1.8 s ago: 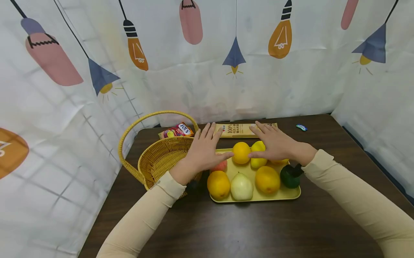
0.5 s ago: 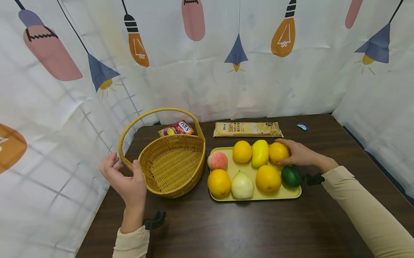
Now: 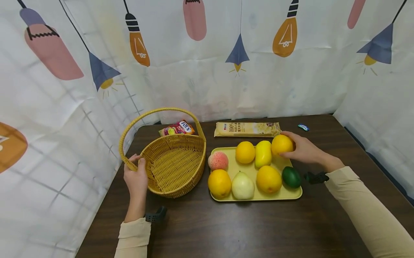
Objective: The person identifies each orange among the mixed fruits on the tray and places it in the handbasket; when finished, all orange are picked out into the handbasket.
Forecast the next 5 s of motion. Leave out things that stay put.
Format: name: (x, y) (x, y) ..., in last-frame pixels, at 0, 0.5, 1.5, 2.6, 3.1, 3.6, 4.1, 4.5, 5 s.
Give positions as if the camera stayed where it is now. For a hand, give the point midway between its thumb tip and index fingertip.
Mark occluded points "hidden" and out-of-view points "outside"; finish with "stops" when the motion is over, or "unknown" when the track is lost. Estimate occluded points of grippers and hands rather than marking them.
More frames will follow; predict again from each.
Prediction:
orange: (282, 145) (261, 141) (202, 154) (167, 159) (163, 161) (161, 163) (161, 165) stops
right hand: (276, 144) (255, 139) (192, 152) (158, 158) (154, 159) (151, 163) (152, 166) (152, 165) (155, 160)

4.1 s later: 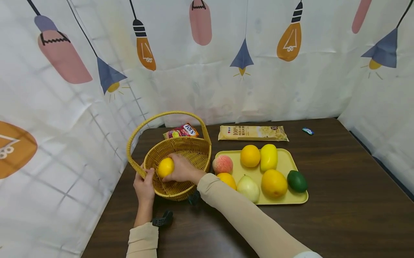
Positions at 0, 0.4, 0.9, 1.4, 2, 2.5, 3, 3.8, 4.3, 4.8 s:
right hand: (157, 168) (157, 167) (160, 163) (166, 173) (196, 173) (212, 177) (213, 183) (215, 189) (215, 189) (214, 186)

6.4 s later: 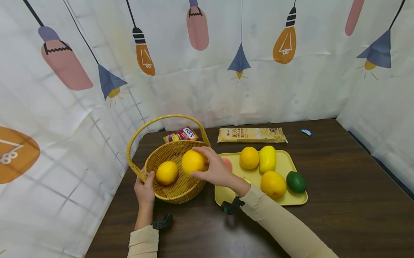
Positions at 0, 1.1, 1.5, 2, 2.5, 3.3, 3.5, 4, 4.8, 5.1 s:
orange: (193, 163) (183, 156) (183, 157) (184, 157) (184, 159) (184, 161) stops
right hand: (184, 162) (174, 152) (174, 153) (174, 154) (175, 155) (174, 158) (174, 157) (176, 162) (219, 173) (240, 173)

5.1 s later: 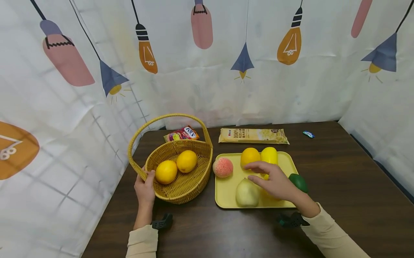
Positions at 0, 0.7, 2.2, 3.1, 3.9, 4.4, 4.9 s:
orange: (275, 186) (275, 186) (274, 186) (275, 186) (275, 185) (277, 171) (271, 165)
right hand: (241, 174) (270, 170) (272, 185) (271, 187) (270, 184) (272, 170) (264, 164)

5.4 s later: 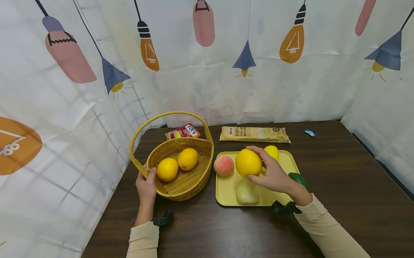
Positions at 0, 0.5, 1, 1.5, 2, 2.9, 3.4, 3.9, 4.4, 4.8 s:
orange: (248, 163) (227, 164) (212, 168) (195, 171) (184, 175) (177, 180) (177, 183) (178, 183) (185, 178) (185, 178)
right hand: (241, 163) (218, 163) (201, 169) (185, 171) (172, 175) (165, 181) (164, 183) (166, 179) (186, 170) (208, 162)

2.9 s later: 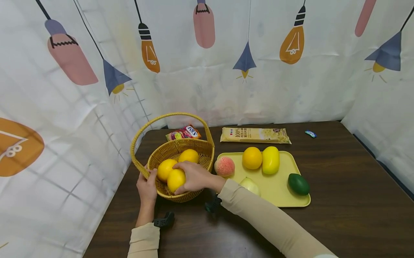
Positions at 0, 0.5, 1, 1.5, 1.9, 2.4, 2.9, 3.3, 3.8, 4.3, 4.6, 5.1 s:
orange: (252, 158) (252, 158) (252, 158) (252, 158) (252, 158) (252, 158) (252, 158) (253, 158) (252, 158) (250, 155) (251, 151) (244, 147)
right hand: (166, 182) (165, 184) (167, 180) (187, 171) (209, 163) (237, 146) (244, 150) (244, 155) (243, 157) (241, 154) (242, 150) (235, 145)

